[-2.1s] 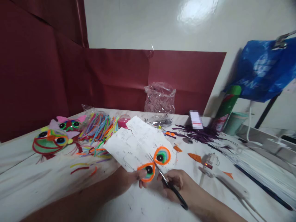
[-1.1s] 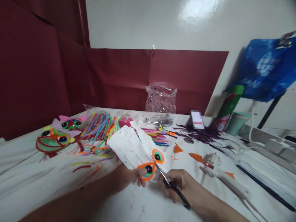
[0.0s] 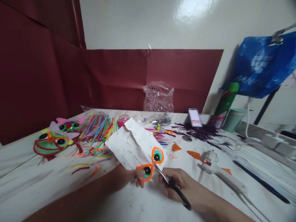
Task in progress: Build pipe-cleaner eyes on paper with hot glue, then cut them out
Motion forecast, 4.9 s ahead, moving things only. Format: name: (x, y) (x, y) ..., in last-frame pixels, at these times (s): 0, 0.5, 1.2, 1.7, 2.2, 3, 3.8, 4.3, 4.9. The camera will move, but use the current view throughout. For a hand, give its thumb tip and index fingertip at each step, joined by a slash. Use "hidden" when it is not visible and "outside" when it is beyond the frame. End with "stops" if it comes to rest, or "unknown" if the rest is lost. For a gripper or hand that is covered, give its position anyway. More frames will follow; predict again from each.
white paper sheet: (133, 146) (133, 146) (131, 149) (134, 145) (131, 149) hidden (147, 142) (150, 143) (152, 145)
orange-rimmed pipe-cleaner eye: (158, 155) (157, 156) (155, 158) (159, 157) (156, 159) hidden (158, 165) (158, 168) (158, 171)
right hand: (166, 196)/(165, 190) (166, 195)/(168, 191) (167, 196)/(167, 193) (168, 196)/(171, 191) (167, 196)/(166, 192) (165, 197)/(161, 190) (169, 201)/(165, 195) (168, 201)/(167, 198) (166, 201)/(169, 197)

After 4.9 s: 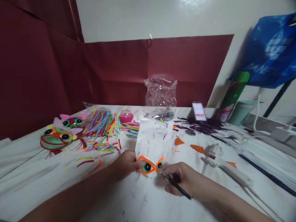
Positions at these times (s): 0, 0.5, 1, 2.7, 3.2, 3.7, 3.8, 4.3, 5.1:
black-handled scissors: (171, 180) (171, 179) (170, 178) hidden (168, 174) (172, 179) (172, 179) (173, 180) (171, 183)
white paper sheet: (154, 139) (155, 141) (158, 141) (179, 173) (179, 173) (184, 166) (182, 161) (175, 163) (175, 164)
orange-rimmed pipe-cleaner eye: (146, 166) (146, 168) (147, 165) (146, 166) (144, 166) (145, 168) (145, 170) (145, 171) (145, 175)
left hand: (147, 163)/(145, 169) (147, 165)/(144, 171) (147, 161)/(145, 165) (148, 165)/(145, 166) (149, 162)/(144, 165) (150, 165)/(145, 167) (150, 167)/(146, 168) (149, 169)/(145, 170) (149, 173)/(145, 174)

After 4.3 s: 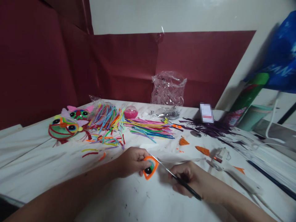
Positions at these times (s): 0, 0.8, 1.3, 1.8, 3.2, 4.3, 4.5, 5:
black-handled scissors: (179, 179) (177, 182) (172, 165) (171, 165) (177, 182) stops
white paper sheet: (184, 162) (184, 163) (170, 151) stops
orange-rimmed pipe-cleaner eye: (149, 167) (150, 171) (146, 152) (145, 150) (147, 155) (154, 159) (153, 159) (150, 159)
left hand: (154, 165)/(149, 166) (154, 169)/(149, 170) (148, 152)/(145, 150) (147, 147)/(143, 149) (148, 149)/(145, 153) (153, 157)/(149, 161) (153, 159)/(149, 161) (151, 157)/(145, 158)
right hand: (174, 190)/(182, 189) (173, 194)/(178, 191) (167, 174)/(168, 169) (178, 173)/(168, 161) (152, 156)/(152, 158) (157, 153)/(160, 159) (155, 157)/(157, 161) (155, 165)/(159, 166)

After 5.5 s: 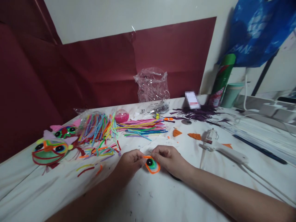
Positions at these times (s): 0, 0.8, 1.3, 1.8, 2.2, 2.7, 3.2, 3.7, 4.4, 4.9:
black-handled scissors: (175, 176) (175, 176) (175, 176) (175, 176) (175, 176) (175, 176) (166, 164) (179, 156) (194, 143) (196, 147)
white paper sheet: (159, 147) (159, 147) (159, 147) (159, 147) (159, 147) (159, 147) (159, 147) (159, 147) (176, 157) (180, 159)
orange-rimmed pipe-cleaner eye: (151, 164) (146, 154) (146, 155) (140, 160) (139, 160) (139, 160) hidden hidden (149, 156) hidden
orange-rimmed pipe-cleaner eye: hidden hidden hidden (161, 143) (161, 143) (162, 144) (161, 143) (159, 142) (170, 143) (138, 142)
left hand: (148, 160)/(144, 163) (140, 151)/(138, 157) (145, 157)/(141, 156) (139, 152)/(140, 152) (137, 155)/(139, 154) (126, 145)/(129, 144) (143, 162)/(146, 157) (131, 144)/(135, 143) (146, 166)/(146, 162) (137, 124)/(133, 129)
right hand: (152, 156)/(155, 161) (152, 154)/(153, 159) (149, 157)/(156, 163) (174, 130)/(170, 130) (173, 129)/(170, 131) (169, 145)/(168, 148) (175, 172)/(168, 164) (181, 157)/(175, 153) (179, 143)/(177, 138) (177, 148)/(179, 140)

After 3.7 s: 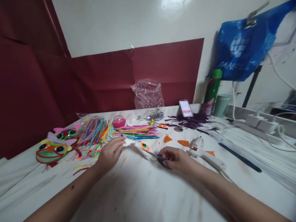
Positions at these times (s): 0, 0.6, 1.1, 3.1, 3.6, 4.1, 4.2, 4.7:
black-handled scissors: (160, 159) (172, 148) (172, 152) (146, 163) (149, 161) stops
white paper sheet: (139, 150) (152, 157) (142, 153) hidden hidden (141, 136) (141, 136) (146, 139)
orange-rimmed pipe-cleaner eye: hidden (137, 159) hidden (130, 189) stops
orange-rimmed pipe-cleaner eye: (145, 147) (156, 148) (126, 145) hidden hidden (130, 146) stops
left hand: (122, 147)/(126, 146) (134, 169)/(135, 165) (127, 130)/(124, 134) unknown
right hand: (165, 162)/(161, 158) (162, 149)/(164, 144) (161, 152)/(165, 146) (139, 172)/(143, 167) (140, 169)/(144, 165) (143, 170)/(147, 167) stops

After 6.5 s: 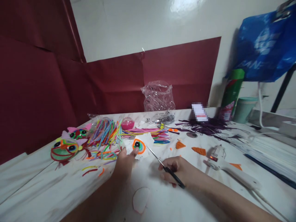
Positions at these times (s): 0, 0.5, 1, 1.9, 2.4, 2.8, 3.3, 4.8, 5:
black-handled scissors: (166, 170) (168, 169) (169, 169) (169, 169) (168, 164) (169, 159) (170, 165) (170, 169) (170, 169)
white paper sheet: (145, 142) (156, 144) (158, 147) (162, 153) (158, 159) (161, 167) (166, 178) stops
orange-rimmed pipe-cleaner eye: (139, 146) (142, 150) (145, 153) (149, 159) (154, 171) (156, 164) (144, 153) stops
left hand: (139, 146)/(136, 144) (143, 152)/(143, 148) unknown
right hand: (159, 177)/(160, 175) (162, 178)/(161, 176) (164, 180)/(164, 181) (163, 176)/(164, 179) (161, 176)/(160, 165) (158, 165)/(161, 157) (163, 176)/(162, 169) (162, 179)/(160, 175) (163, 179)/(160, 174)

